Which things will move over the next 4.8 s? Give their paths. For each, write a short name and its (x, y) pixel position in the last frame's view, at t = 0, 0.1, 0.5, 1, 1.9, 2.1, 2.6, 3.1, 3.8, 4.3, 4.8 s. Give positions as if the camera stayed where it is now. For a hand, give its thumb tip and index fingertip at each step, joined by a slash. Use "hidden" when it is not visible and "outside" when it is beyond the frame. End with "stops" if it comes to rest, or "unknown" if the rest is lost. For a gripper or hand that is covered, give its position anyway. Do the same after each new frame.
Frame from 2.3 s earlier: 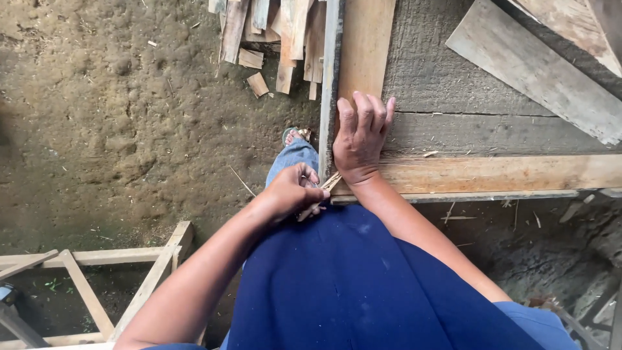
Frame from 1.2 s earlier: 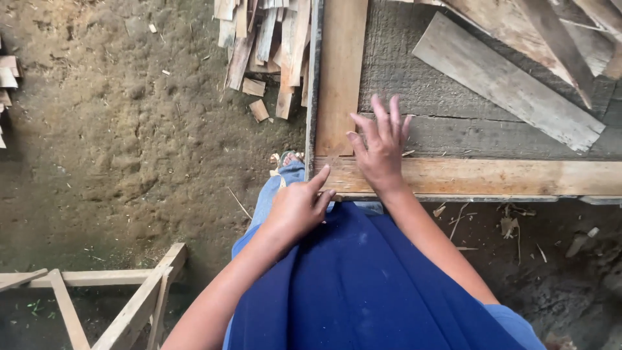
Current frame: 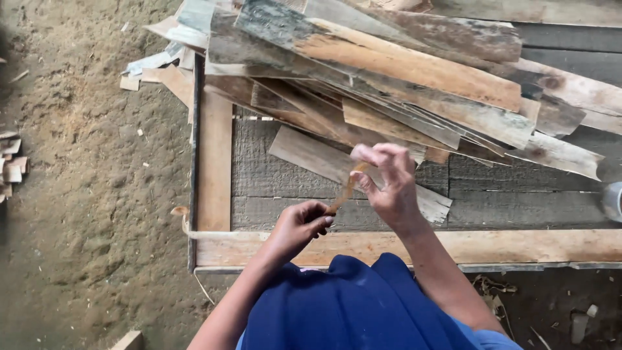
perforated brown paper tape strip: (342, 196) (350, 192) (380, 198) (476, 202) (522, 197) (513, 194) (482, 172) (332, 147) (243, 151) (257, 77) (252, 72)
clear plastic cup with yellow sponge: (614, 201) (614, 201) (614, 201) outside (527, 198) (518, 200) (506, 195) stops
bundle of wood veneer sheets: (389, 78) (389, 78) (389, 78) (389, 78) (389, 78) (389, 78) (389, 78) (389, 78) (395, 76) (454, 97) (454, 97)
long grey-green veneer strip: hidden hidden hidden hidden hidden hidden hidden hidden hidden (267, 34) (313, 44)
left hand: (332, 219)/(332, 216) (336, 218)/(337, 214) (368, 215)/(370, 207) (459, 224)/(459, 219) (510, 207)/(504, 172) (510, 206)/(513, 176) (476, 209)/(473, 158) (270, 151)/(251, 125) (196, 29)/(215, 39) (278, 82)/(284, 92) (248, 62)/(249, 49)
right hand: (354, 170)/(364, 148) (397, 158)/(410, 135) (556, 192)/(587, 186) (597, 205)/(619, 198) (486, 228)/(506, 199) (488, 220)/(499, 197) (497, 192)/(460, 188) (333, 171)/(325, 173) (246, 159)/(243, 161) (257, 90)/(246, 84) (251, 78)/(245, 81)

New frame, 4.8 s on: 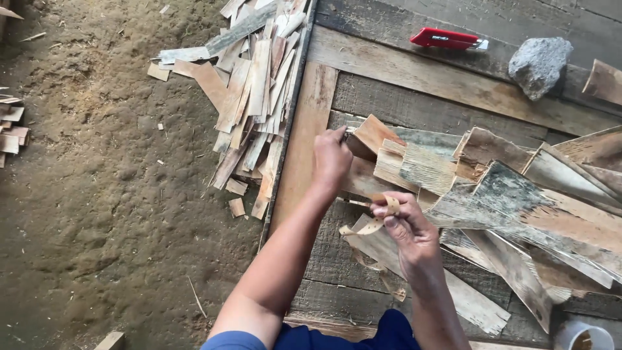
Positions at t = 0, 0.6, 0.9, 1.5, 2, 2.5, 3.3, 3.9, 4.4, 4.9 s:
perforated brown paper tape strip: (387, 208) (333, 164) (320, 159) (319, 76) (315, 74) (310, 72) (301, 80) (239, 92) (286, 92) (346, 81)
left hand: (340, 141)/(342, 125) (326, 185)/(329, 189) (313, 180)/(315, 184) (306, 104)/(314, 85) (300, 101)/(309, 89) (303, 93)/(306, 84) (297, 98)/(298, 91) (233, 103)/(237, 85) (281, 113)/(285, 99) (329, 142)/(329, 122)
right hand: (386, 216)/(374, 212) (343, 163)/(339, 150) (336, 128)/(331, 119) (328, 54)/(334, 50) (331, 56)/(344, 54) (343, 14)/(342, 14) (343, 15)/outside (338, 14)/(339, 15) (289, 68)/(287, 76) (373, 34)/(362, 41)

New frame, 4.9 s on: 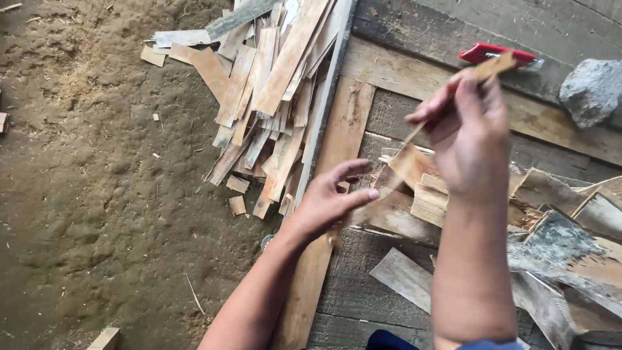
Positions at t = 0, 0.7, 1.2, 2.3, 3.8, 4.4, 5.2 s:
perforated brown paper tape strip: (413, 136) (380, 124) (375, 130) (378, 266) outside (266, 340) (260, 336)
left hand: (375, 192)/(372, 161) (373, 108)/(364, 68) (374, 112)/(370, 78) unknown
right hand: (456, 86)/(441, 94) (366, 93)/(363, 96) (368, 100)/(370, 106) (465, 279)/(451, 273) outside outside outside

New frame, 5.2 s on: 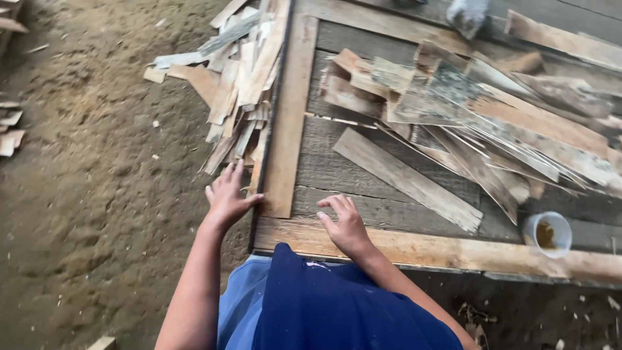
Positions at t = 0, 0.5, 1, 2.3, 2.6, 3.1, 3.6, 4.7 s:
clear plastic cup with yellow sponge: (548, 234) (548, 234) (585, 233) (612, 205) (612, 205) (612, 205) (599, 223) (375, 210)
bundle of wood veneer sheets: (505, 122) (505, 122) (505, 122) (505, 122) (493, 124) (497, 148) (512, 149) (535, 158)
left hand: (264, 199)/(242, 161) (328, 186)/(328, 161) (405, 192)/(400, 179) (455, 162)/(440, 163) (463, 160)/(450, 165) (456, 191)/(453, 196) (468, 189)/(457, 202) (358, 197)/(352, 193)
right hand: (321, 214)/(320, 207) (478, 217)/(488, 208) (546, 230)/(563, 223) (501, 49)/(500, 42) (491, 52)/(491, 83) (515, 84)/(510, 81) (574, 218)/(586, 220) (456, 208)/(458, 194)

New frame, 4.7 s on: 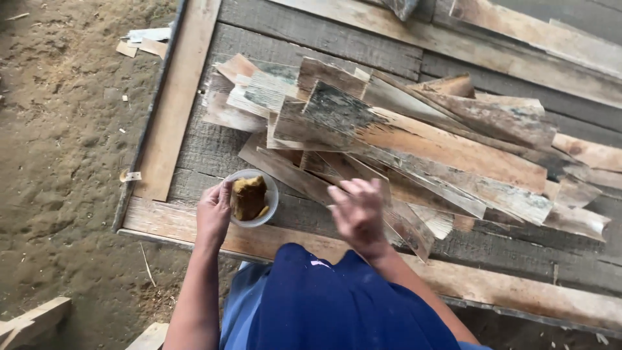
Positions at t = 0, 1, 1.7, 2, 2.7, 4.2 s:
clear plastic cup with yellow sponge: (250, 198) (233, 196) stops
bundle of wood veneer sheets: (418, 156) (435, 154) (429, 174) (448, 183) outside outside
left hand: (230, 182)/(233, 178) (405, 206)/(386, 191) (401, 198)/(400, 203) (405, 204)/(410, 204) outside (368, 214)/(336, 212)
right hand: (331, 205)/(329, 189) (431, 95)/(438, 103) (432, 143)/(446, 124) (449, 153)/(470, 127) outside (453, 151)/(472, 118)

